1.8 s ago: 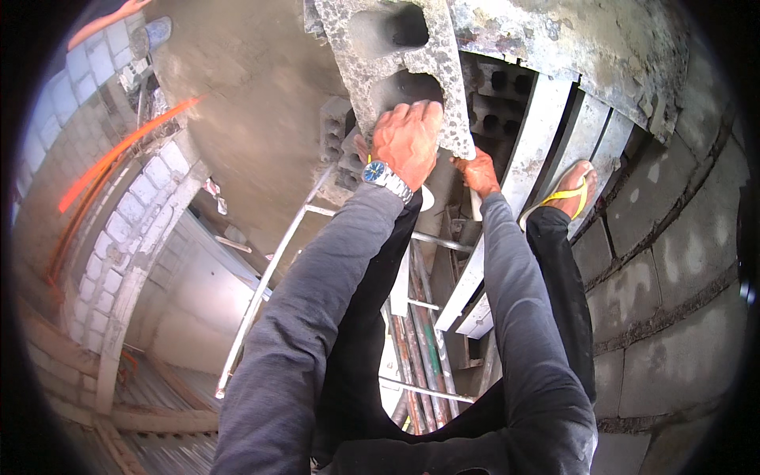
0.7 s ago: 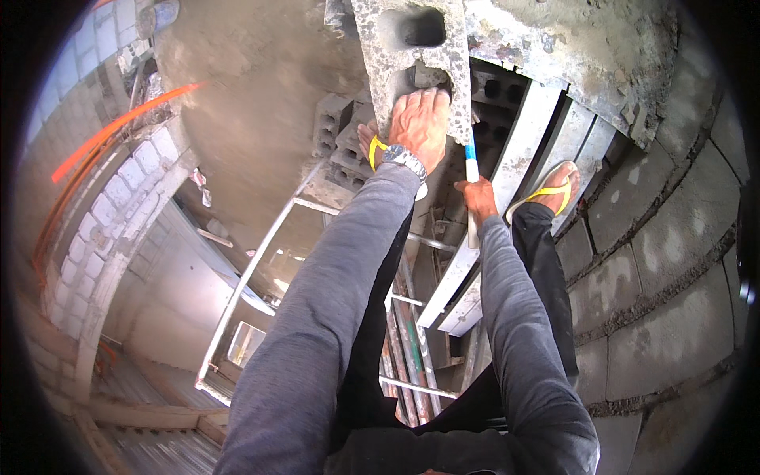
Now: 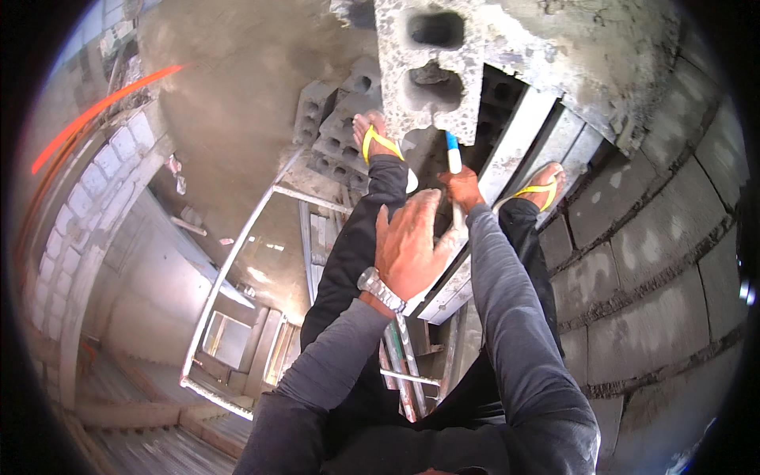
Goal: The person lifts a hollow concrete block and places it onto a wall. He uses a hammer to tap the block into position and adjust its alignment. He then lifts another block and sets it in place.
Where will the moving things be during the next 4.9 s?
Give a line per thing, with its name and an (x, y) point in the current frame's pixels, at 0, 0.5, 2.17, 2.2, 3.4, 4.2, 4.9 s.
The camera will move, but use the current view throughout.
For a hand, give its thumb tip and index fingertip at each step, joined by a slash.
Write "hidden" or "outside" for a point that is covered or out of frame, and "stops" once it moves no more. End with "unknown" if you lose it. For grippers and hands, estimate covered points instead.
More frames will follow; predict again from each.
gray hollow concrete block: (431, 30) (431, 30) (431, 30) (431, 30) (432, 32) (403, 33) (430, 33)
claw hammer with blue and white handle: (455, 159) (509, 233) (561, 377) (551, 373) (424, 240) (410, 233) (413, 238)
left hand: (449, 236)/(431, 195) (406, 260)/(394, 228) (233, 389)/(230, 352) (236, 380)/(231, 341) (396, 99)/(373, 92) (375, 113)/(366, 101) (395, 102)/(382, 94)
right hand: (435, 177)/(441, 180) (493, 268)/(508, 270) (550, 393)/(540, 388) (540, 392)/(531, 382) (400, 251)/(403, 257) (385, 238)/(393, 249) (388, 240)/(394, 246)

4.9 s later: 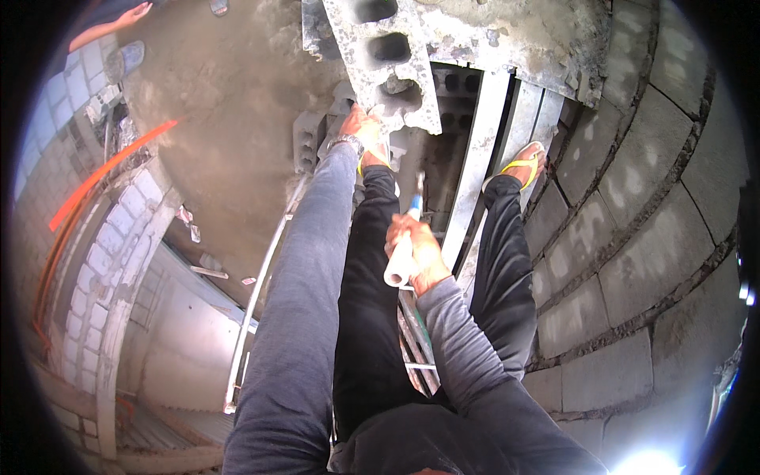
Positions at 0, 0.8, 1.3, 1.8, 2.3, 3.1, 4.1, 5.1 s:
claw hammer with blue and white handle: (412, 217) (402, 199) (408, 204) (412, 224) (409, 205) (403, 197) (410, 209) (437, 233)
right hand: (391, 223)/(397, 228) (392, 216)/(397, 221) (390, 226)/(396, 232) (393, 235)/(401, 241) (396, 217)/(405, 226) (388, 221)/(397, 226) (393, 235)/(400, 236) (422, 239)/(422, 250)

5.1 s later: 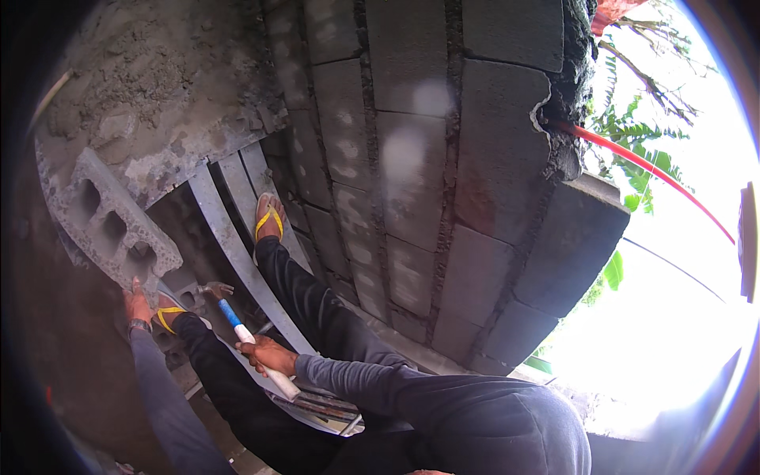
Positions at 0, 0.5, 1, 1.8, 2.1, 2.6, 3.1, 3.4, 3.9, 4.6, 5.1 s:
claw hammer with blue and white handle: (243, 332) (245, 331) (252, 312) (210, 238) (214, 230) (211, 243) (217, 230) (216, 241) (225, 251) (375, 239) (337, 232)
left hand: (134, 276)/(128, 284) (143, 281)/(128, 283) (155, 290)/(139, 277) (138, 279)/(134, 284) (139, 280)/(136, 282) (140, 277)/(137, 281) (137, 279)/(137, 282) (135, 279)/(135, 281) (134, 287)/(129, 291) outside outside
right hand: (238, 346)/(247, 352) (239, 344)/(248, 351) (252, 335)/(255, 324) (226, 256)/(227, 244) (231, 245)/(229, 232) (226, 260)/(225, 250) (227, 250)/(225, 237) (227, 259)/(227, 246) (242, 273)/(240, 257) (381, 274)/(378, 262) (360, 255)/(358, 248)

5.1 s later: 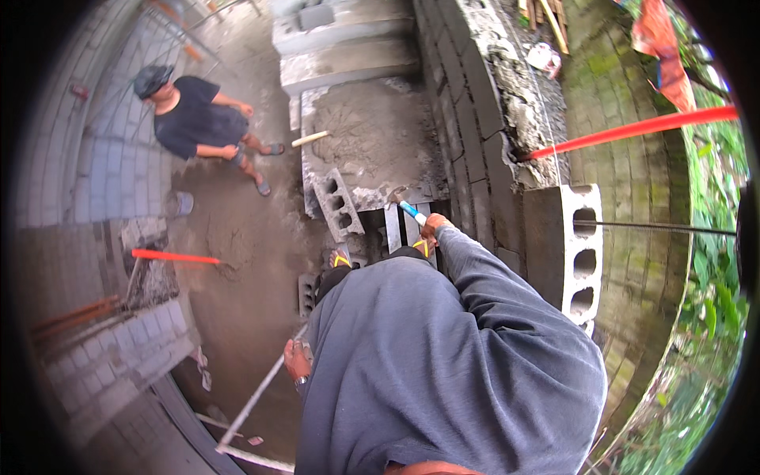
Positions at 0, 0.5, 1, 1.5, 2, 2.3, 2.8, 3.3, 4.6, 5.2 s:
claw hammer with blue and white handle: (418, 216) (426, 238) (435, 248) (398, 238) (389, 238) (409, 231) (390, 241) (389, 241) (399, 236) (389, 248)
left hand: (295, 341)/(287, 337) (294, 340)/(289, 340) (301, 342)/(294, 343) (337, 238)/(326, 241) (340, 231)/(335, 237) stops
right hand: (427, 231)/(430, 232) (424, 250)/(430, 253) (433, 259)/(440, 258) (394, 246)/(400, 244) (392, 245)/(395, 240) (399, 237)/(402, 236) (392, 248)/(395, 244) (391, 248)/(394, 242) (388, 242)/(394, 242) (388, 256)/(393, 250)

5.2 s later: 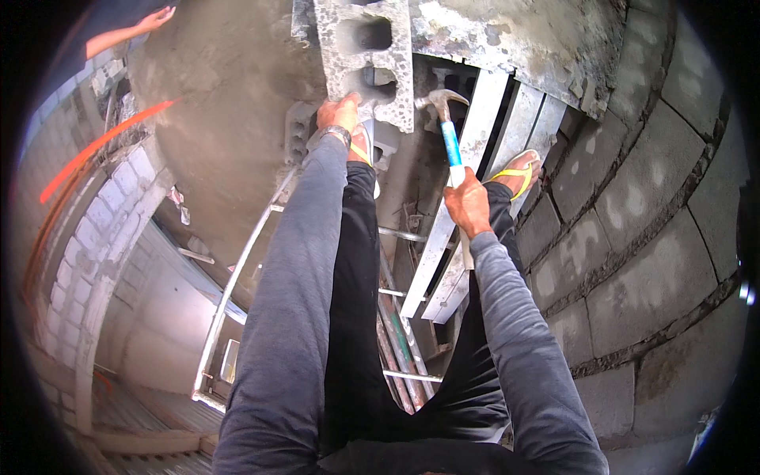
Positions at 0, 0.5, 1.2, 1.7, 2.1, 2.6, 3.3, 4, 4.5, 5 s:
gray hollow concrete block: (365, 34) (355, 38) (330, 44) (382, 35) (391, 76) (393, 34) (434, 17) (412, 21) (403, 19) (398, 28)
claw hammer with blue and white handle: (456, 169) (443, 188) (422, 180) (469, 192) (422, 148) (340, 98) (294, 107) (283, 90) (325, 97) (336, 97)
left hand: (351, 95)/(346, 104) (347, 121)/(344, 97) (334, 129)/(324, 102) (367, 98)/(343, 103) (353, 122)/(379, 119) (340, 118)/(374, 107) (433, 85)/(430, 75) (402, 102)/(411, 87) (385, 106)/(400, 89) (357, 121)/(375, 102)
right hand: (450, 189)/(463, 175) (436, 207)/(446, 197) (411, 196)/(425, 192) (451, 206)/(464, 211) (415, 177)/(438, 167) (338, 110)/(365, 96) (304, 112)/(307, 98) (305, 107)/(305, 83) (332, 106)/(338, 88) (337, 106)/(352, 86)

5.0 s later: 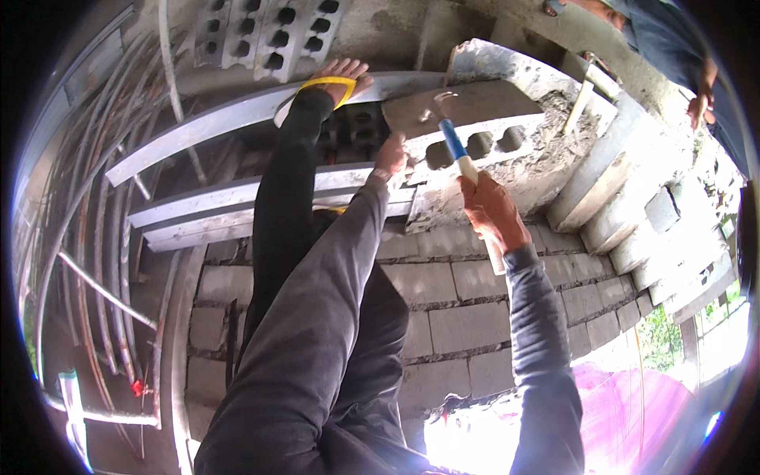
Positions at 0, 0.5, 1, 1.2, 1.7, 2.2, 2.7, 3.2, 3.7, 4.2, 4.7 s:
gray hollow concrete block: (463, 131) (462, 130) (447, 138) (458, 116) (457, 101) (459, 104) (456, 100) (457, 98) (457, 97) (460, 108) (459, 106)
claw hammer with blue and white handle: (465, 165) (464, 175) (420, 253) (409, 239) (386, 219) (373, 204) (373, 208) (380, 194) (380, 195) (381, 221) (382, 230)
left hand: (377, 99)/(387, 102) (405, 139)/(401, 135) (411, 139)/(378, 118) (412, 130)/(381, 95) (412, 116)/(402, 103) (413, 116)/(403, 108) (409, 110)/(401, 106) (409, 108)/(400, 103) (408, 106)/(400, 101) (416, 121)/(407, 112) (411, 117)/(402, 110)
right hand: (466, 178)/(476, 185) (461, 199)/(473, 201) (407, 257)/(406, 259) (397, 236)/(391, 238) (377, 225)/(378, 221) (362, 215)/(366, 209) (364, 218)/(366, 213) (371, 201)/(372, 197) (370, 196)/(368, 194) (370, 221)/(369, 219) (372, 230)/(372, 228)

